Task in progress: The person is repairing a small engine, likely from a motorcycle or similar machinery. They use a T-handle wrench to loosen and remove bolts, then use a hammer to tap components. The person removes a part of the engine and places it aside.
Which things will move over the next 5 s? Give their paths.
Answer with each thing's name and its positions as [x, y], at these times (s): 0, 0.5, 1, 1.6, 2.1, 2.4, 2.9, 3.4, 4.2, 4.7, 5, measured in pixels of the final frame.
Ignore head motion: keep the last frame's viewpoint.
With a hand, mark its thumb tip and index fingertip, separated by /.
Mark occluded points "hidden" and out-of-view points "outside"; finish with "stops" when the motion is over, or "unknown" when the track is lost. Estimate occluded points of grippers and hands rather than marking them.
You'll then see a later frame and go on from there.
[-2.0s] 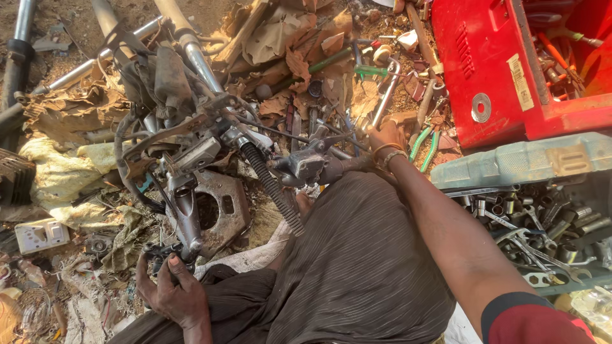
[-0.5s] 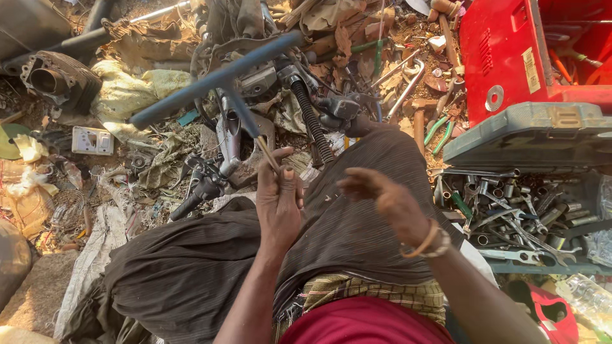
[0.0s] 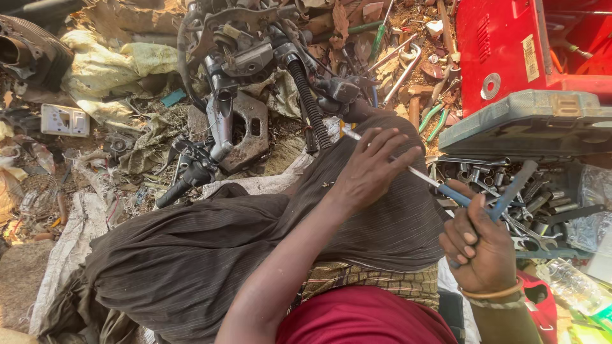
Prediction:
blue T-handle socket wrench: [440, 186] [458, 182] [420, 167] [412, 161] [409, 160] [408, 160] [410, 162] [407, 162] [417, 135] [395, 125] [396, 128]
left hand: [396, 166]/[417, 149] [332, 279]/[330, 271] [387, 199]/[388, 213] [384, 136]/[388, 146] [385, 131]/[389, 139] [386, 127]/[385, 142] [505, 181]/[480, 185] [489, 172]/[478, 177] [312, 156]/[299, 155] [298, 172]/[272, 168] [291, 177]/[266, 172]
right hand: [487, 198]/[452, 186] [491, 213]/[476, 196] [441, 185]/[430, 175] [437, 173]/[425, 165] [437, 174]/[423, 162] [424, 175]/[419, 180] [437, 177]/[406, 183] [431, 198]/[427, 187] [431, 130]/[423, 142] [406, 128]/[407, 131] [411, 126]/[417, 129]

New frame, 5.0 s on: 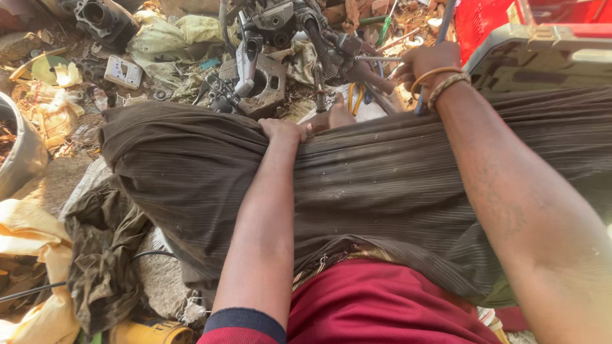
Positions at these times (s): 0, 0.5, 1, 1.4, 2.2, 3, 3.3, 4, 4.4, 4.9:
blue T-handle socket wrench: [397, 59] [404, 79] [382, 62] [394, 83] [394, 81] [409, 74] [414, 67] [411, 67] [412, 72] [409, 68]
left hand: [310, 127]/[289, 127] [318, 132]/[298, 135] [419, 65]/[409, 43] [449, 73]/[448, 64] [408, 90]/[424, 93] [436, 97]/[419, 106] [437, 96]/[427, 106] [409, 69]/[415, 85] [409, 72]/[418, 85] [402, 66]/[409, 83]
right hand: [408, 56]/[414, 60] [413, 71]/[412, 84] [407, 93]/[414, 92] [421, 101]/[427, 102] [417, 74]/[414, 71] [448, 84]/[436, 67] [455, 73]/[447, 71] [429, 90]/[443, 66] [453, 66]/[427, 77] [441, 71]/[434, 53]

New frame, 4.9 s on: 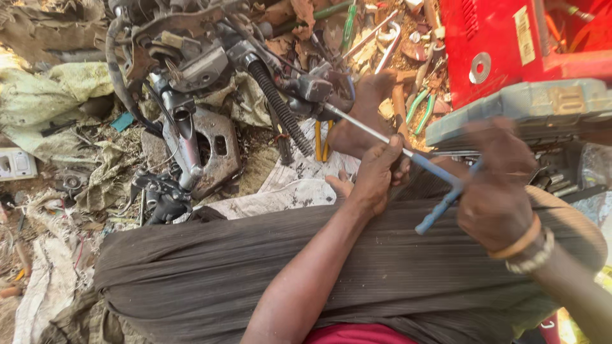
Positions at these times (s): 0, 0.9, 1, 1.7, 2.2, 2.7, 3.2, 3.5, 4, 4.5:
left hand: [396, 137]/[407, 155] [393, 139]/[405, 153] [393, 140]/[406, 153] [388, 142]/[402, 149] [382, 141]/[396, 149] [379, 140]/[395, 147] [380, 141]/[395, 153] [379, 137]/[398, 149] [372, 139]/[393, 148] [371, 130]/[393, 138]
right hand: [457, 176]/[450, 165] [420, 208]/[428, 208] [459, 188]/[456, 180] [438, 200]/[444, 165] [415, 205]/[420, 209] [477, 204]/[477, 189] [505, 202]/[478, 178] [443, 249]/[432, 223] [519, 215]/[490, 166] [401, 279]/[414, 238]

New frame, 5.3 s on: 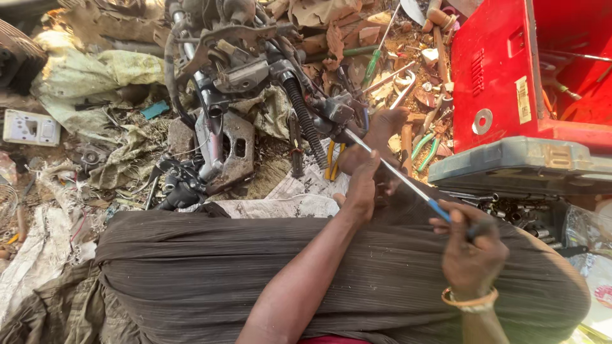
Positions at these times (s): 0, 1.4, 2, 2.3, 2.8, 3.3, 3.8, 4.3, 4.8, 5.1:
blue T-handle socket wrench: [426, 198] [480, 197] [429, 179] [345, 116] [420, 196] [416, 205] [418, 204] [417, 201] [419, 207] [417, 191]
left hand: [374, 154]/[391, 163] [382, 136]/[393, 140] [131, 261]/[135, 274] outside [212, 231]/[215, 223] [384, 172]/[389, 184] [386, 172]/[382, 190] [515, 202]/[501, 198] [518, 215]/[508, 227] [443, 280]/[446, 266]
right hand: [454, 212]/[457, 207] [512, 218]/[509, 216] [454, 192]/[453, 190] [346, 157]/[347, 154] [458, 220]/[455, 210] [445, 219]/[444, 214] [455, 217]/[445, 213] [455, 240]/[456, 229] [431, 211]/[448, 205] [446, 184]/[469, 174]

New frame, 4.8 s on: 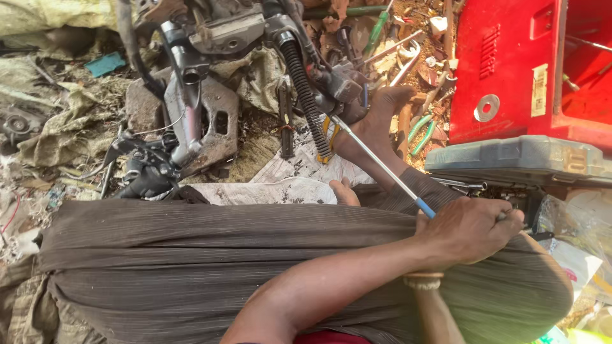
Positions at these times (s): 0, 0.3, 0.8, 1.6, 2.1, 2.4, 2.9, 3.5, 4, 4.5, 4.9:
blue T-handle socket wrench: [414, 197] [427, 189] [416, 190] [417, 186] [417, 183] [415, 194] [416, 190] stops
left hand: [526, 216]/[507, 224] [451, 284]/[457, 271] [389, 227]/[388, 234] [404, 171]/[425, 180] [400, 165]/[423, 174] [396, 170]/[414, 179] [392, 167]/[412, 174] [390, 166]/[412, 175] [389, 163]/[409, 172] [387, 163]/[406, 167] [384, 160]/[403, 167]
right hand: [423, 199]/[440, 194] [457, 182]/[488, 175] [460, 214]/[513, 159] [437, 277]/[435, 254] [475, 254]/[443, 239] [489, 271]/[450, 233] [485, 277]/[429, 254] [508, 275]/[483, 215] [504, 268]/[439, 232] [519, 269]/[473, 223] [506, 266]/[463, 225]

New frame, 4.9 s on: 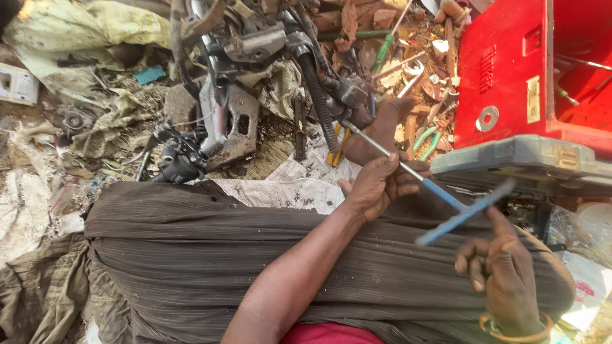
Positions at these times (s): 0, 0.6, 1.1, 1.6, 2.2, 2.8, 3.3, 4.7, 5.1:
blue T-handle socket wrench: [420, 178] [382, 206] [261, 173] [269, 170] [273, 172] [255, 160] [236, 148] [220, 126] [318, 184]
left hand: [392, 154]/[410, 161] [358, 163]/[373, 179] [230, 143]/[243, 154] [247, 140]/[260, 152] [259, 146]/[270, 156] [252, 142]/[262, 152] [233, 129]/[251, 140] [226, 124]/[247, 136] [291, 153]/[310, 166]
right hand: [502, 242]/[465, 213] [383, 144]/[378, 160] [350, 119]/[348, 133] [349, 123]/[347, 128] [377, 139]/[373, 136] [294, 156]/[300, 146] [305, 203]/[312, 190] [141, 288]/[119, 254] [327, 242]/[339, 196]

